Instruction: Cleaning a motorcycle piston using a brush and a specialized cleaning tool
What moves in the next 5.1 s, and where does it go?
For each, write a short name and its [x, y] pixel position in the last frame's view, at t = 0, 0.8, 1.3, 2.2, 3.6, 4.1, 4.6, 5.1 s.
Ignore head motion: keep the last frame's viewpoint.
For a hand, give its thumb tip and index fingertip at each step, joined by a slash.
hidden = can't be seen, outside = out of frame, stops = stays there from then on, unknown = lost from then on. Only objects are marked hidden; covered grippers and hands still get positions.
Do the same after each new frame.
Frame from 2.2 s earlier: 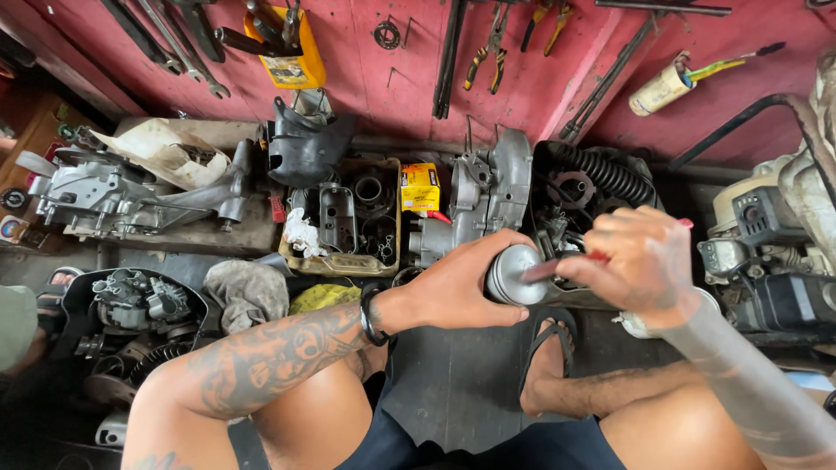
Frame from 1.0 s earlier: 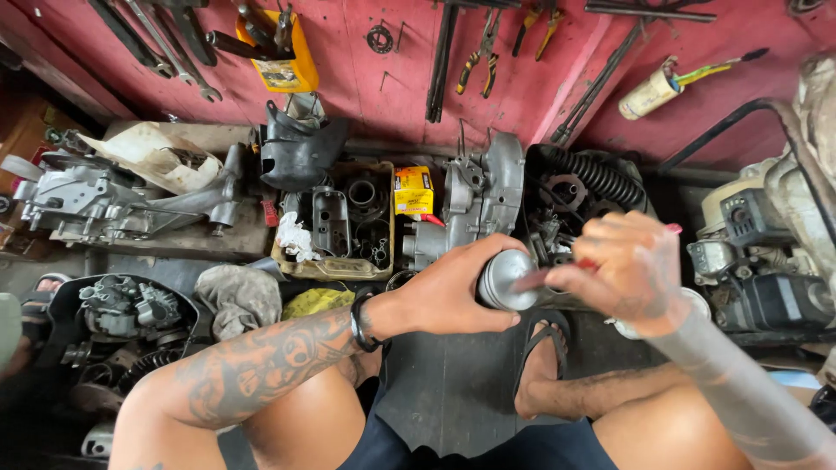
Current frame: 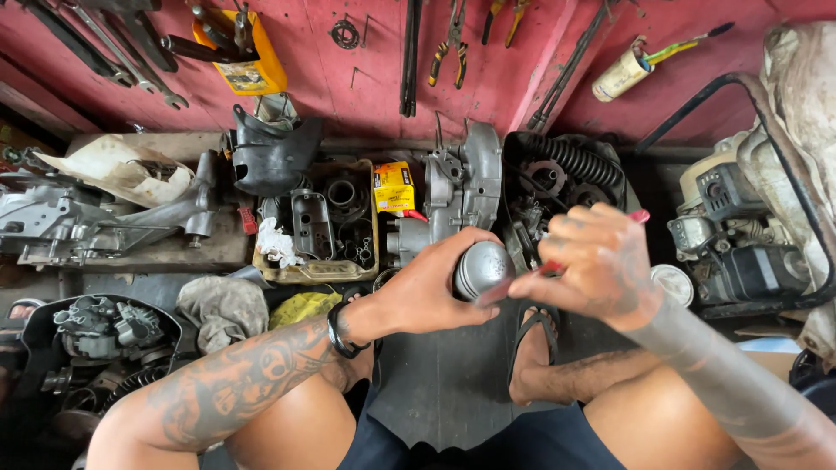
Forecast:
red toothbrush: [554, 266] [552, 262] [565, 244] [561, 246] [560, 241] [546, 260] [549, 256] [554, 246]
right hand: [505, 289]/[565, 270] [508, 288]/[566, 263] [519, 269]/[575, 252] [518, 265]/[576, 253] [521, 259]/[573, 254] [500, 282]/[554, 268] [508, 272]/[554, 266] [518, 253]/[555, 259]

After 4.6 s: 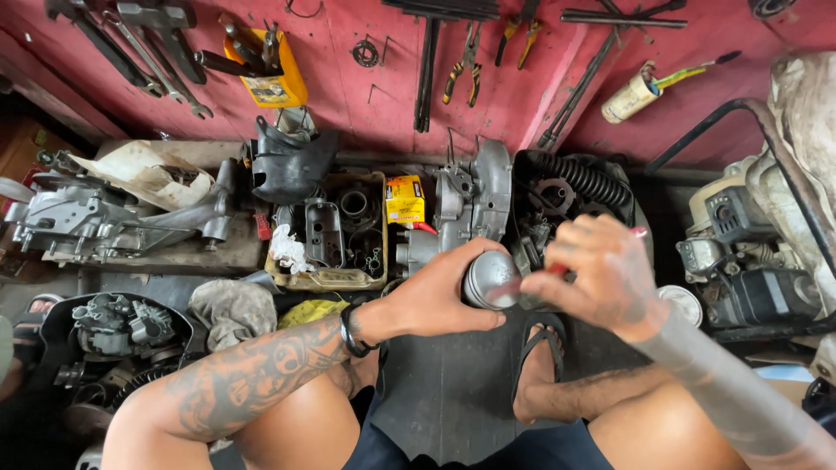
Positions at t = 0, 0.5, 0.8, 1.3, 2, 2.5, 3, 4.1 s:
red toothbrush: [558, 269] [562, 260] [564, 256] [558, 263] [566, 248] [554, 261] [555, 275] [559, 266]
right hand: [517, 283]/[562, 280] [527, 265]/[563, 274] [530, 262]/[568, 273] [520, 272]/[563, 278] [540, 245]/[565, 267] [520, 264]/[556, 278] [517, 284]/[549, 282] [519, 280]/[549, 273]

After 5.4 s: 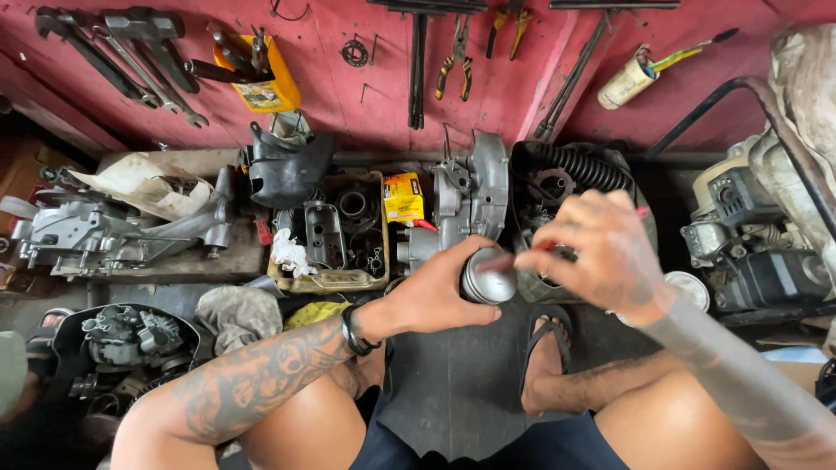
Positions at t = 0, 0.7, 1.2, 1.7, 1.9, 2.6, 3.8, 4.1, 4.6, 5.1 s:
silver piston: [490, 277] [488, 279] [487, 275] [482, 265] [482, 264] [484, 269] [481, 265] stops
red toothbrush: [553, 245] [553, 250] [555, 237] [548, 255] [549, 254] [545, 256] [550, 244] [552, 242] [545, 252] [548, 262]
right hand: [514, 262]/[545, 253] [516, 267]/[546, 259] [522, 246]/[553, 246] [519, 263]/[542, 265] [523, 254]/[545, 263] [514, 264]/[539, 266] [527, 249]/[539, 263] [528, 244]/[539, 256] [522, 259]/[533, 261] [528, 270]/[530, 267]

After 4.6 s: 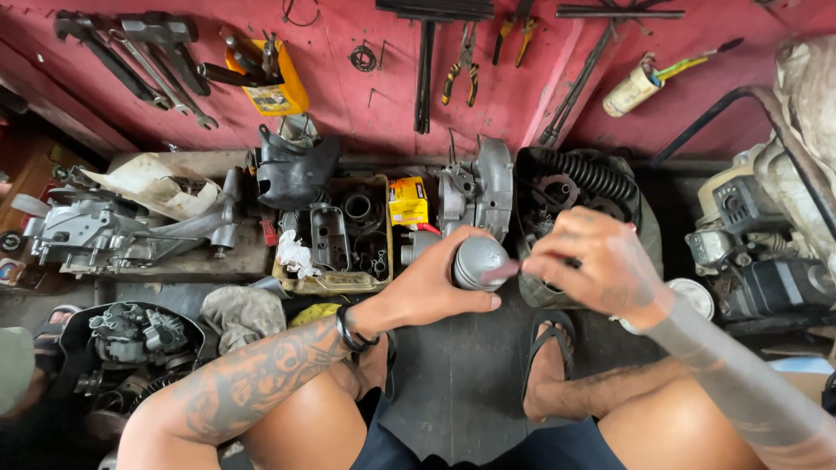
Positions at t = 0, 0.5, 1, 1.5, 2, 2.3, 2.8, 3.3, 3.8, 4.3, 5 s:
red toothbrush: [550, 257] [553, 267] [553, 269] [552, 260] [560, 250] [557, 261] [568, 252] [568, 250] [562, 254] [556, 262] [568, 245]
right hand: [528, 264]/[538, 266] [533, 275]/[536, 272] [531, 279]/[537, 272] [529, 266]/[539, 263] [538, 255]/[544, 259] [534, 269]/[543, 262] [543, 261]/[553, 257] [543, 253]/[555, 257] [538, 259]/[545, 261] [536, 270]/[538, 264] [545, 251]/[546, 251]

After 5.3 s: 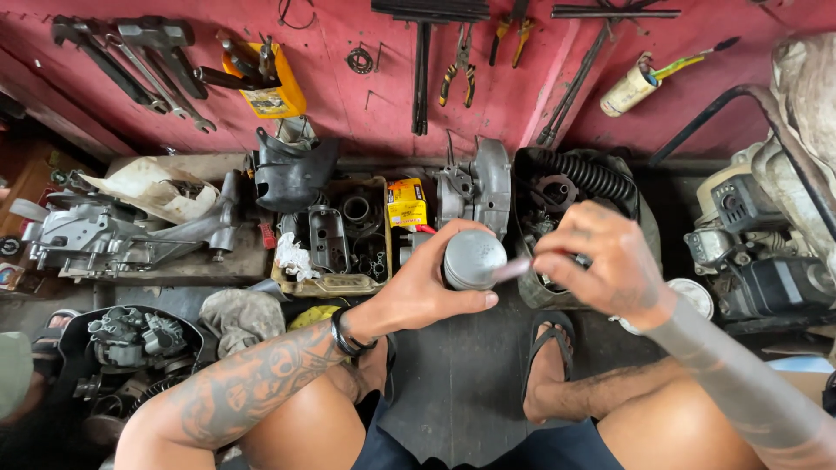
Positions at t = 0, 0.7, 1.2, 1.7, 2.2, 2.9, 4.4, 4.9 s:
silver piston: [474, 260] [483, 277] [476, 266] [478, 277] [479, 281] [481, 286] [477, 278] [476, 279]
red toothbrush: [558, 255] [561, 237] [548, 272] [564, 243] [557, 265] [568, 238] [560, 248] [539, 286]
left hand: [499, 302]/[497, 237] [491, 321]/[501, 250] [488, 310]/[496, 242] [486, 311]/[498, 244] [485, 310]/[500, 249] [484, 319]/[502, 252] [484, 312]/[491, 251] [478, 316]/[496, 249]
right hand: [535, 262]/[535, 256] [543, 237]/[543, 246] [520, 284]/[533, 268] [547, 247]/[546, 249] [535, 275]/[538, 268] [549, 242]/[547, 241] [538, 247]/[550, 266] [513, 301]/[534, 297]

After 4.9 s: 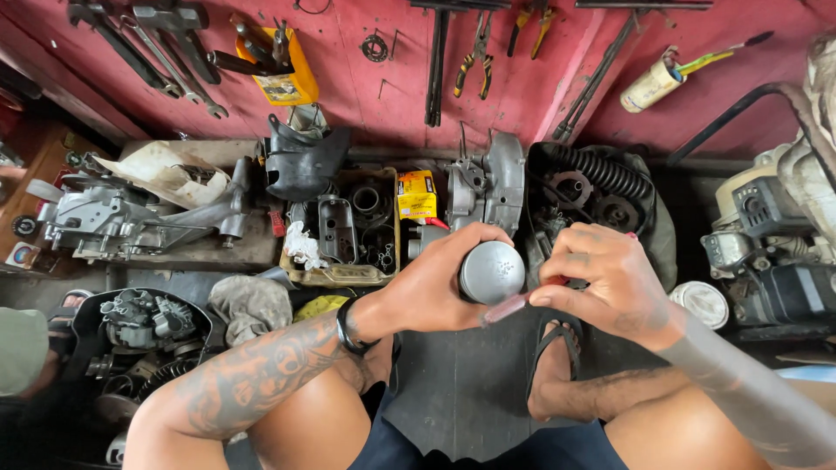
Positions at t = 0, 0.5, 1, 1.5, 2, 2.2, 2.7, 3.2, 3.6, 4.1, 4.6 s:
red toothbrush: [555, 282] [574, 254] [580, 250] [564, 277] [585, 249] [568, 277] [575, 260] [578, 258] [569, 276] [583, 248] [571, 271]
left hand: [492, 310]/[512, 243] [500, 306]/[513, 242] [498, 309]/[512, 244] [499, 307]/[508, 247] [498, 309]/[510, 247] [511, 302]/[506, 248] [496, 306]/[509, 242] [494, 309]/[509, 241] [513, 303]/[505, 247] [494, 305]/[505, 240] [485, 304]/[502, 241]
right hand: [529, 296]/[550, 293] [544, 258]/[568, 264] [548, 257]/[575, 256] [529, 287]/[557, 269] [553, 256]/[575, 248] [531, 287]/[563, 269] [540, 272]/[573, 261] [549, 267]/[577, 263] [538, 289]/[561, 269] [560, 259]/[572, 245] [547, 288]/[561, 263]

